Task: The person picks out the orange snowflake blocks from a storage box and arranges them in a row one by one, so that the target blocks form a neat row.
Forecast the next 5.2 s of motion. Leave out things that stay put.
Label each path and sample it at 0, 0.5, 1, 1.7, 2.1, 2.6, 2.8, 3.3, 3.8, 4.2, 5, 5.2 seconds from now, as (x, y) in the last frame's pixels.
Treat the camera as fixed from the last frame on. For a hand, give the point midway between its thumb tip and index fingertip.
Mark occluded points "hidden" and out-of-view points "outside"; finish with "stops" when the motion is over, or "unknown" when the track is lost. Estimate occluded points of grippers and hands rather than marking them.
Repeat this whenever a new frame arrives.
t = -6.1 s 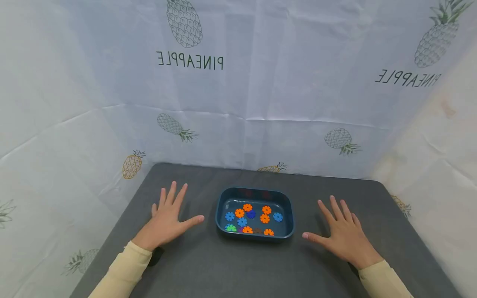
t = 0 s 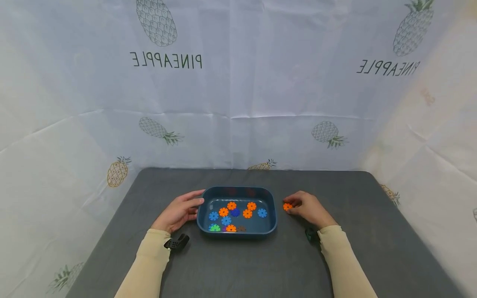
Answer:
orange snowflake block: (252, 206) (252, 206) (252, 206) (249, 208) hidden hidden hidden (245, 199) (251, 196) (264, 194) (298, 202) (298, 204)
right hand: (287, 208) (266, 192) (245, 206) (246, 210) (244, 209) (243, 211) (245, 213) (245, 206) (249, 200) (262, 197) (296, 203) (297, 206)

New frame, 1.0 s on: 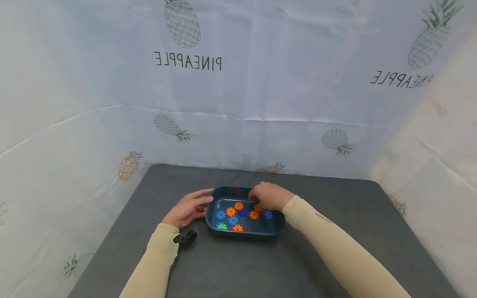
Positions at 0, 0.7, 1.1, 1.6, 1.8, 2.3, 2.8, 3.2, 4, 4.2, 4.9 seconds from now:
orange snowflake block: (258, 208) (257, 209) hidden hidden hidden (255, 200) (261, 197) (273, 196) (305, 205) (306, 208) (306, 210)
right hand: (254, 207) (255, 211) (252, 210) (252, 211) (253, 213) (254, 206) (259, 201) (272, 198) (304, 207) (304, 209) (304, 212)

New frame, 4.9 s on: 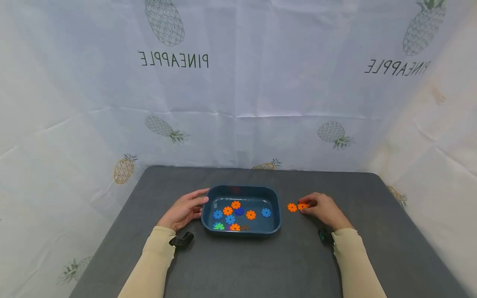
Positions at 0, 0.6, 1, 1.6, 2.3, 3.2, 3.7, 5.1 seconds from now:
orange snowflake block: (251, 215) (251, 215) (251, 215) (251, 215) hidden (248, 215) (247, 208) (289, 193)
right hand: (301, 209) (301, 209) (300, 209) (283, 197) (244, 218) (247, 220) (247, 212) (288, 195)

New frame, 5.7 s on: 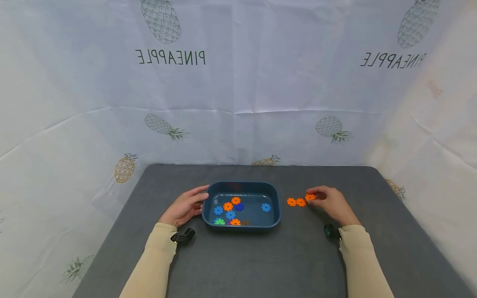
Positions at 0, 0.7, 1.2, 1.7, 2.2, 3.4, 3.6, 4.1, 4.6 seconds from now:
right hand: (309, 199) (309, 203) (309, 203) (307, 197) (277, 185) (230, 208) (230, 208) (231, 207) (233, 202)

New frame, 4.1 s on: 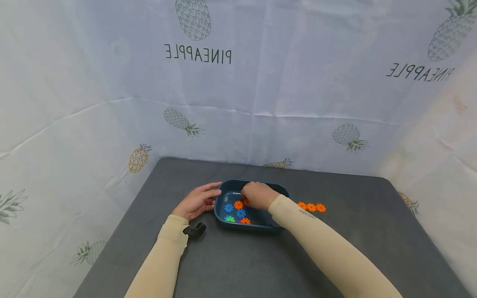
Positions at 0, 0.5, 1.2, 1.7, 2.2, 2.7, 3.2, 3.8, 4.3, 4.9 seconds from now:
orange snowflake block: (246, 202) (248, 196) (254, 189) (280, 187) (314, 195) (332, 204) (333, 207) stops
right hand: (243, 205) (247, 201) (251, 191) (279, 189) (313, 197) (330, 206) (332, 209) (333, 210) (333, 210) (330, 204)

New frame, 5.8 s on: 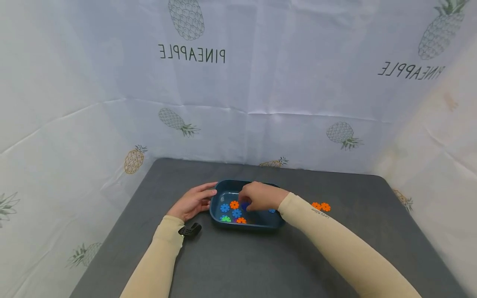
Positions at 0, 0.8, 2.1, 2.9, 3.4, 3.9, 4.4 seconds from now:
orange snowflake block: (241, 221) (239, 220) (247, 199) (277, 192) (316, 194) (332, 199) (336, 204)
right hand: (242, 210) (236, 223) (244, 204) (275, 195) (316, 196) (332, 201) (337, 205)

